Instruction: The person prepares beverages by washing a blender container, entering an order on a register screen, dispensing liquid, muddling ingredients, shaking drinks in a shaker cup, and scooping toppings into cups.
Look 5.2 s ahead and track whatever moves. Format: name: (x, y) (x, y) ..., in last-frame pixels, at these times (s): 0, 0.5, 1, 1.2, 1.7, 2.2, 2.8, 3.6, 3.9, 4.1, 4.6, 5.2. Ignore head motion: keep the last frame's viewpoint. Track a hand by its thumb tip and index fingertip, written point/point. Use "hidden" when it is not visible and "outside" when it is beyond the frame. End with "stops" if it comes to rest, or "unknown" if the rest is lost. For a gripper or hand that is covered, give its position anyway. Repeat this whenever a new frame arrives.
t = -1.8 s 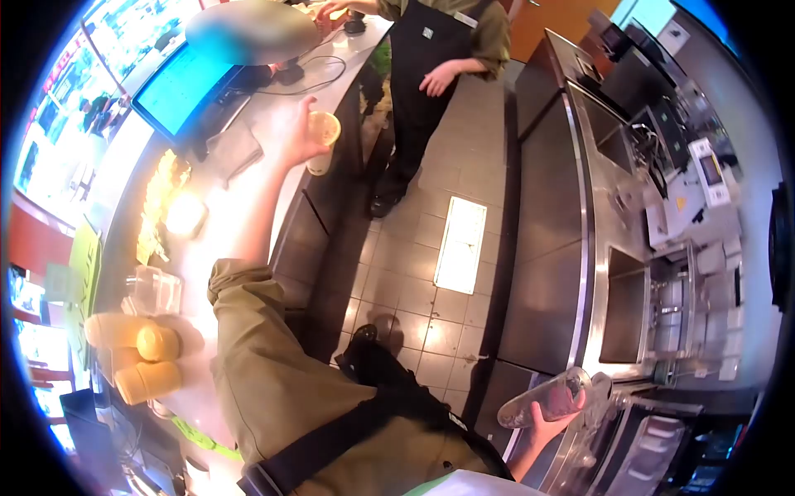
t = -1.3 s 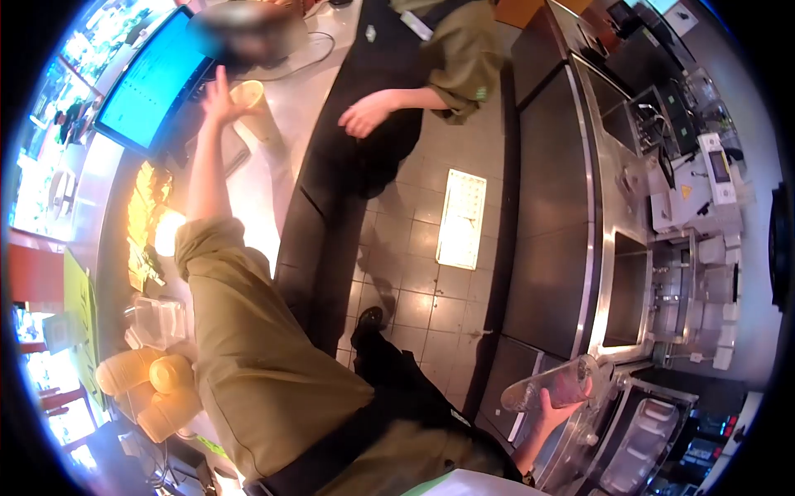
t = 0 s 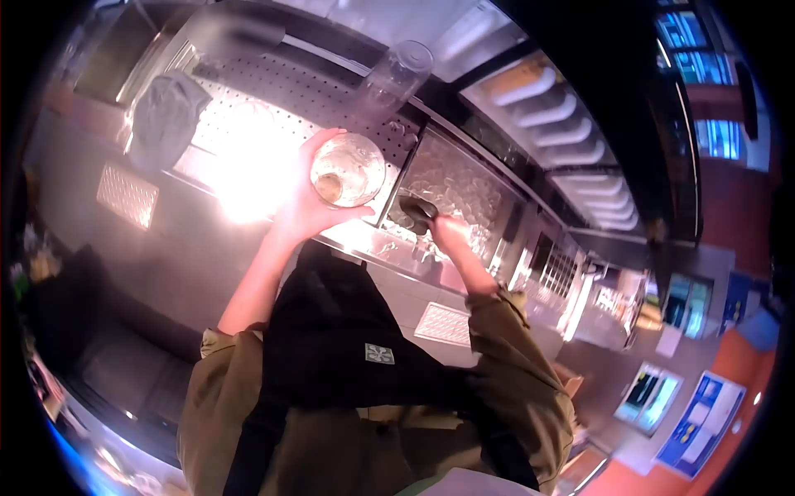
clear plastic shaker cup: (345, 172) (416, 185) (431, 219) (434, 218) (485, 361) (614, 350) (625, 339) (632, 334) stops
metal ice scoop: (419, 211) (427, 175) (495, 208) (514, 210) (453, 236) hidden hidden hidden hidden hidden hidden hidden
left hand: (368, 205)/(335, 130) (426, 204)/(394, 154) (457, 222)/(466, 181) (450, 222)/(454, 179) (465, 356)/(457, 326) (607, 363)/(622, 344) (625, 350)/(634, 335) (631, 339)/(636, 328) stops
right hand: (428, 223)/(439, 222) (440, 187)/(440, 198) (519, 211)/(525, 224) (530, 218)/(539, 229) (451, 263)/(448, 254) (558, 371)/(557, 369) (612, 346)/(609, 346) (625, 308)/(627, 305) (622, 303)/(622, 302) (631, 307)/(629, 306) (634, 315)/(633, 313) (627, 310)/(626, 309)

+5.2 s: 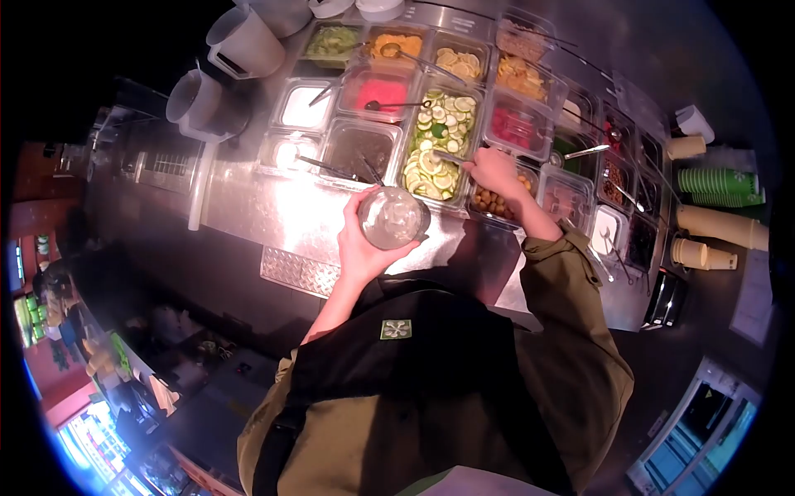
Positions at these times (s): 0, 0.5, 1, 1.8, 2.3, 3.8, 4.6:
clear plastic shaker cup: (393, 217) (393, 218) (403, 209) (436, 234) (438, 234) (453, 245) (453, 245)
metal tongs: (452, 159) (450, 165) (487, 173) (511, 196) (521, 201) hidden hidden
printed order label: hidden hidden hidden hidden hidden (642, 329) (647, 349)
left hand: (417, 242)/(367, 190) (418, 242)/(369, 190) (428, 238)/(380, 185) (457, 265)/(428, 201) (458, 267)/(427, 202) (564, 340)/(556, 328) (652, 346)/(651, 343)
right hand: (466, 165)/(478, 166) (457, 169)/(470, 171) (515, 196)/(512, 198) (517, 205)/(530, 212) (528, 226)/(533, 221) (618, 339)/(626, 336) (650, 365)/(655, 356)

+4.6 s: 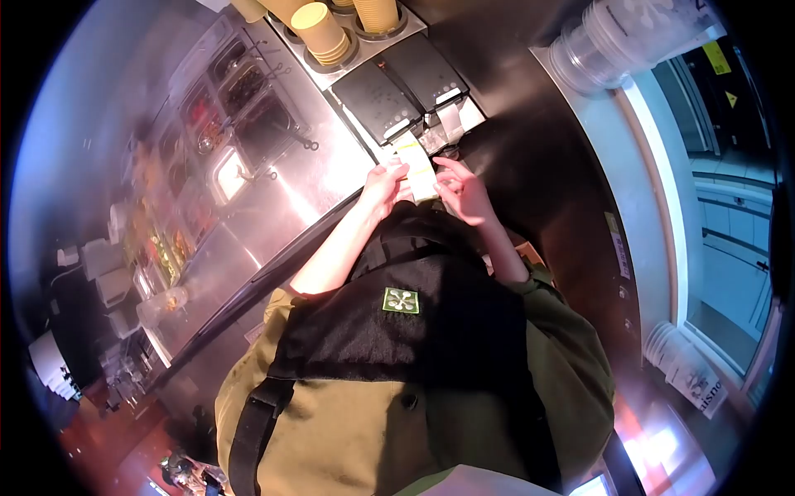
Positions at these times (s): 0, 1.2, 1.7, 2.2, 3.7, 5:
yellow paper cup: hidden outside outside (330, 70) (245, 179) hidden
printed order label: (416, 171) (443, 110) (452, 104) (400, 104) hidden hidden
left hand: (406, 165)/(406, 162) outside outside (349, 124)/(353, 92) (269, 195)/(267, 187) outside
right hand: (434, 189)/(436, 167) (463, 113)/(464, 104) (478, 106)/(481, 99) (396, 87)/(403, 66) (410, 138)/(411, 117) (460, 142)/(462, 133)

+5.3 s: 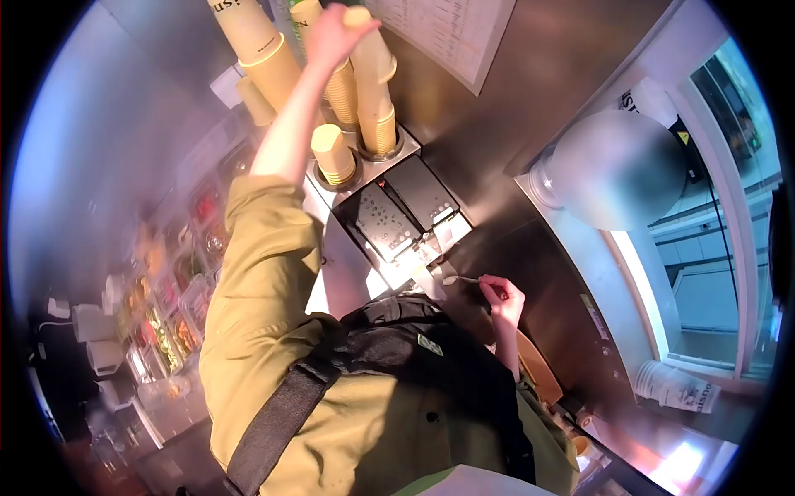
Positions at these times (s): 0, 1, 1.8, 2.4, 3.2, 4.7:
yellow paper cup: (370, 47) (242, 223) (191, 208) (196, 203) (213, 163) (236, 353)
long metal topping ladle: hidden (213, 168) (216, 170) (234, 170) (195, 159) hidden
printed order label: (457, 279) (237, 237) hidden hidden hidden hidden
left hand: (379, 24)/(344, 9) (216, 232)/(229, 223) (187, 201)/(177, 211) (192, 202)/(176, 211) (205, 178)/(182, 177) (231, 386)/(229, 398)
right hand: (484, 283)/(486, 279) (239, 235)/(226, 211) (231, 165)/(235, 165) (260, 167)/(259, 174) (229, 144)/(222, 142) (428, 265)/(424, 249)

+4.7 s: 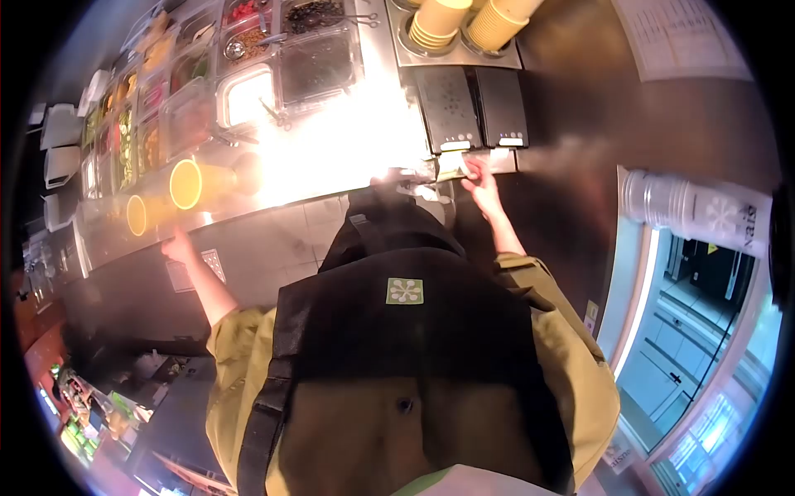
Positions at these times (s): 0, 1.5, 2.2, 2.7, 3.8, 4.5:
tall yellow paper cup: hidden hidden (461, 85) (449, 158) (241, 152) (241, 152)
tall yellow paper cup: hidden hidden (491, 5) (514, 93) (343, 145) (409, 156)
printed order label: (455, 164) (514, 177) (500, 152) (425, 201) hidden hidden
right hand: (463, 179)/(467, 162) (540, 187)/(542, 182) (508, 146)/(525, 126) (525, 97)/(504, 81) (456, 185)/(468, 170) (471, 184)/(474, 177)

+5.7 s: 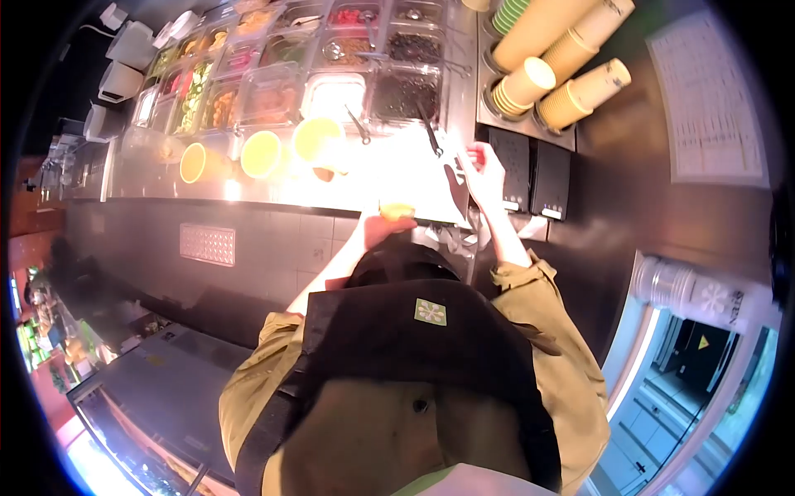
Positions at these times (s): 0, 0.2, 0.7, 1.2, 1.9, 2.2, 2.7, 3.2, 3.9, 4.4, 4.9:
tall yellow paper cup: (320, 146) (320, 146) (321, 151) (347, 88) (383, 78) (349, 110) (321, 131) stops
tall yellow paper cup: (397, 176) (404, 166) (382, 159) (382, 159) (382, 159) (382, 159) (382, 159) (400, 127) (402, 106) (398, 125) (374, 45)
black-handled topping ladle: (430, 131) (424, 117) (410, 101) (414, 106) (427, 92) (429, 90) (418, 120) (426, 122) (446, 102) (430, 116) (453, 112)
left hand: (414, 221)/(408, 199) (406, 196)/(393, 171) (346, 174)/(324, 160) (358, 121)/(331, 92) (380, 111)/(364, 83) (365, 134)/(332, 108) (366, 179)/(343, 162) (409, 157)/(383, 126) (415, 136)/(380, 114) (410, 130)/(383, 101) (391, 66)/(353, 46)
right hand: (451, 158)/(464, 149) (427, 128)/(443, 125) (420, 102)/(420, 99) (433, 111)/(428, 109) (459, 101)/(450, 91) (467, 97)/(462, 91) (432, 117)/(429, 116) (443, 123)/(437, 122) (480, 98)/(473, 92) (452, 100)/(455, 95) (448, 58)/(451, 55)

